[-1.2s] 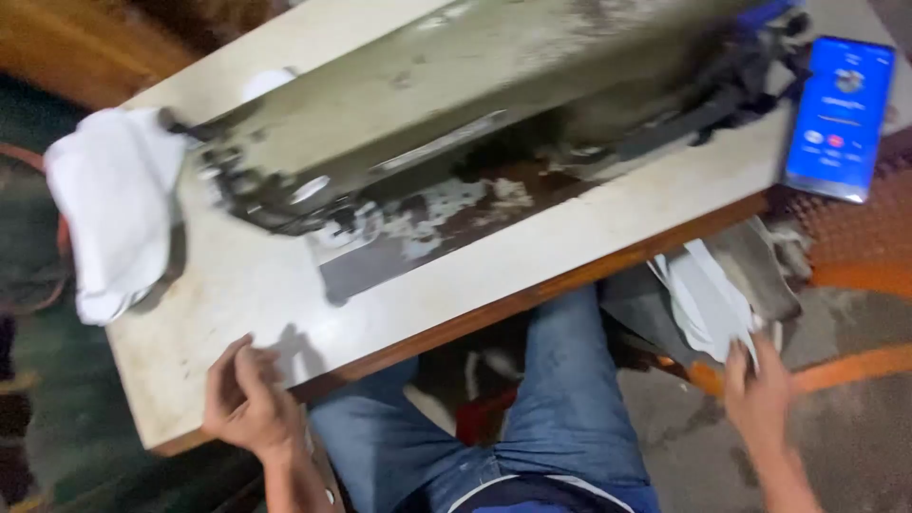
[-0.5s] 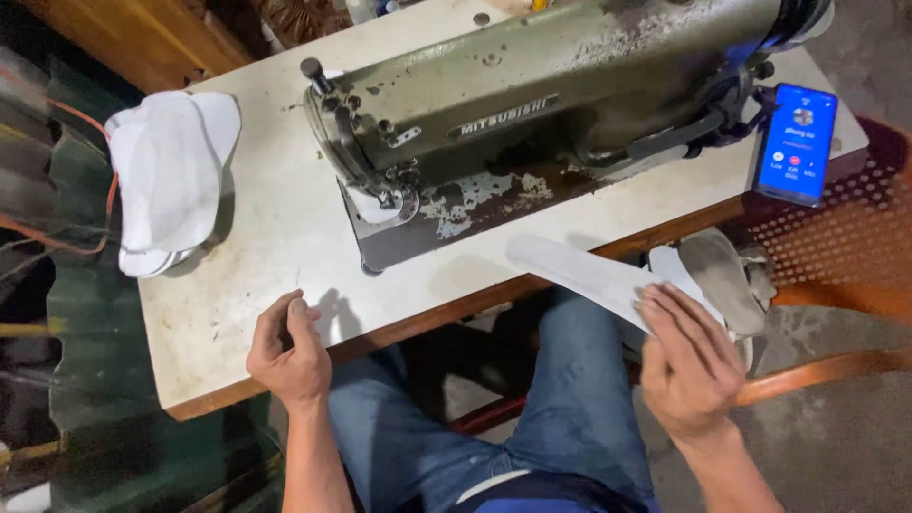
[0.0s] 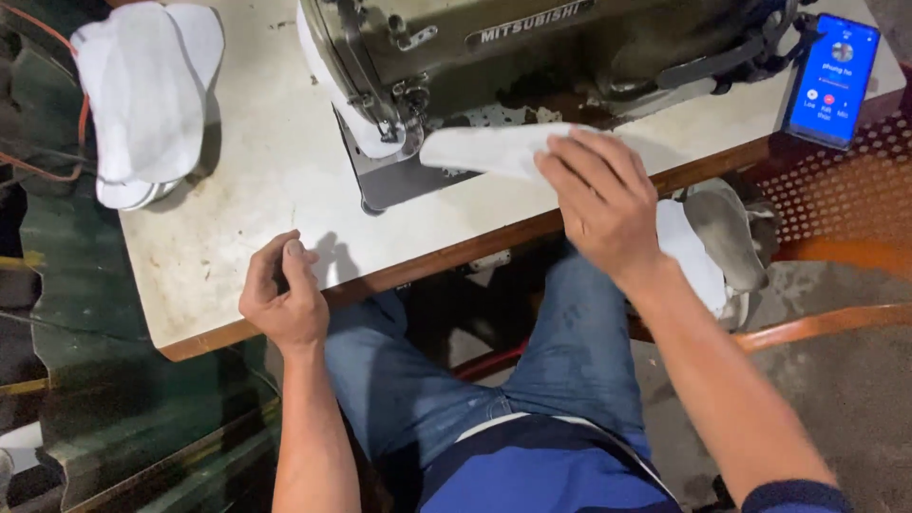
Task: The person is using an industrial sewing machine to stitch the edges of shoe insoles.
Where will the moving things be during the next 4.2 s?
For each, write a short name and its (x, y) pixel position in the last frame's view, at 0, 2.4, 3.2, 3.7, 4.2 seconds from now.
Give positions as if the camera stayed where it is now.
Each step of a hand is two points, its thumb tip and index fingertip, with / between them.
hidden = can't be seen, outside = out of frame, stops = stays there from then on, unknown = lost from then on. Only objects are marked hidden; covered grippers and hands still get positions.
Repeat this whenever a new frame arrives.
white shoe insole: (506, 151) (506, 148) (385, 224) (411, 261) (425, 257)
left hand: (288, 248)/(297, 240) (474, 370)/(478, 374) (386, 248)/(383, 217) (408, 265)/(386, 215) (427, 257)/(397, 203)
right hand: (553, 166)/(537, 160) (538, 167)/(529, 155) (376, 292)/(380, 281) (509, 321)/(511, 300) (525, 318)/(530, 282)

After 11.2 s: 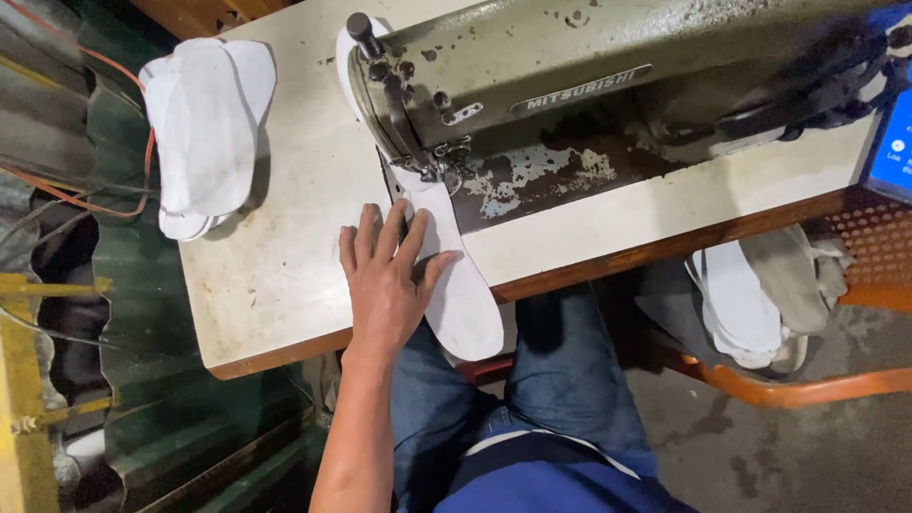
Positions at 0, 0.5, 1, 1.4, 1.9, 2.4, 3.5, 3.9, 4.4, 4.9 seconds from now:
white shoe insole: (450, 271) (451, 265) (448, 264) (439, 255) (438, 240) (433, 227) (428, 212) (426, 209) (420, 199) (414, 194)
white shoe insole: (351, 83) (351, 83) (351, 83) (351, 83) (341, 141) (323, 177) (99, 91) (157, 146) stops
left hand: (453, 256)/(425, 215) (452, 252)/(423, 211) (445, 250)/(420, 208) (400, 206)/(392, 166) (372, 214)/(333, 200) (429, 269)/(411, 223) (149, 160)/(140, 150) (391, 197)/(395, 176) (392, 176)/(395, 142) (384, 169)/(379, 144)

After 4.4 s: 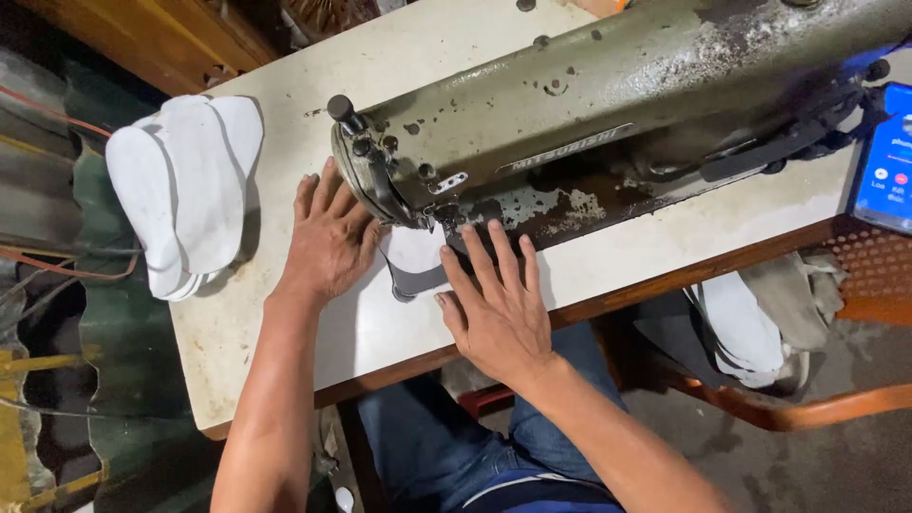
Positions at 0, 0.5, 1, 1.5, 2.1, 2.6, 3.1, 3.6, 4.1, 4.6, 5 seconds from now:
white shoe insole: (410, 244) (405, 238) (384, 258) (412, 291) (427, 295) (425, 284) (417, 276) (418, 267) (421, 261) (419, 259) (417, 254)
left hand: (381, 221)/(383, 186) (373, 214)/(367, 188) (370, 298)/(353, 263) (439, 380)/(410, 340) (457, 379)/(439, 334) (458, 365)/(430, 317) (454, 350)/(421, 299) (449, 330)/(414, 273) (439, 309)/(408, 252) (390, 225)/(385, 190) (381, 219)/(374, 179)
right hand: (440, 296)/(444, 250) (438, 289)/(444, 237) (450, 282)/(450, 241) (462, 285)/(450, 256) (466, 287)/(454, 257) (469, 287)/(451, 256) (467, 288)/(449, 261) (465, 287)/(447, 261) (462, 285)/(445, 261) (453, 282)/(443, 260) (454, 279)/(443, 254)

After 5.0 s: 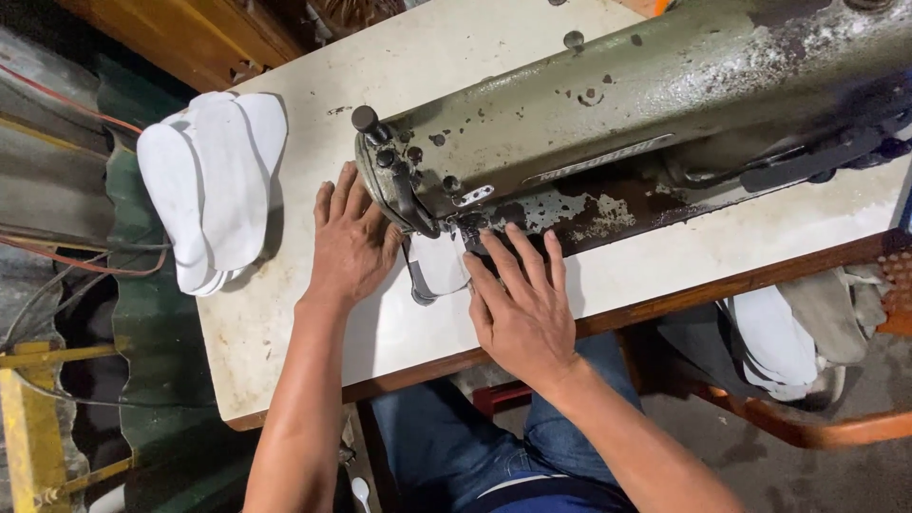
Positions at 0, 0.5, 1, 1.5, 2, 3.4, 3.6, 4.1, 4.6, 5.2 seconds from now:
white shoe insole: (437, 258) (434, 252) (428, 248) (376, 256) (446, 306) (446, 280) (446, 276) (440, 267) (432, 256) (429, 254)
left hand: (402, 221)/(397, 180) (396, 207)/(387, 168) (380, 209)/(370, 167) (369, 310)/(350, 272) (467, 416)/(455, 378) (461, 341)/(432, 285) (460, 331)/(428, 275) (459, 311)/(422, 255) (430, 290)/(401, 245) (384, 232)/(376, 176)
right hand: (475, 286)/(464, 261) (470, 285)/(463, 248) (470, 287)/(463, 250) (477, 293)/(473, 242) (485, 293)/(470, 254) (490, 299)/(472, 271) (491, 299)/(472, 270) (489, 296)/(473, 267) (486, 292)/(468, 252) (485, 281)/(472, 248)

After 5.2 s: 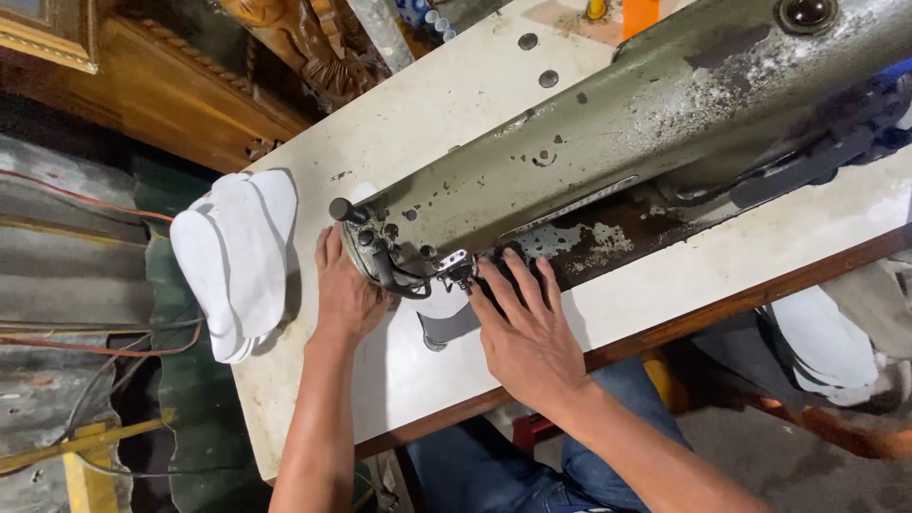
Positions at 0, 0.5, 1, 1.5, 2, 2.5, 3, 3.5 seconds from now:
white shoe insole: (435, 301) (406, 303) (419, 331) (455, 347) (450, 335) (445, 322) (452, 313) (450, 305)
left hand: (393, 282)/(380, 231) (398, 313)/(365, 281) (421, 400)/(384, 358) (504, 449)/(472, 408) (478, 410)/(461, 387) (388, 354)/(365, 329) (463, 339)/(421, 281) (464, 339)/(421, 276)

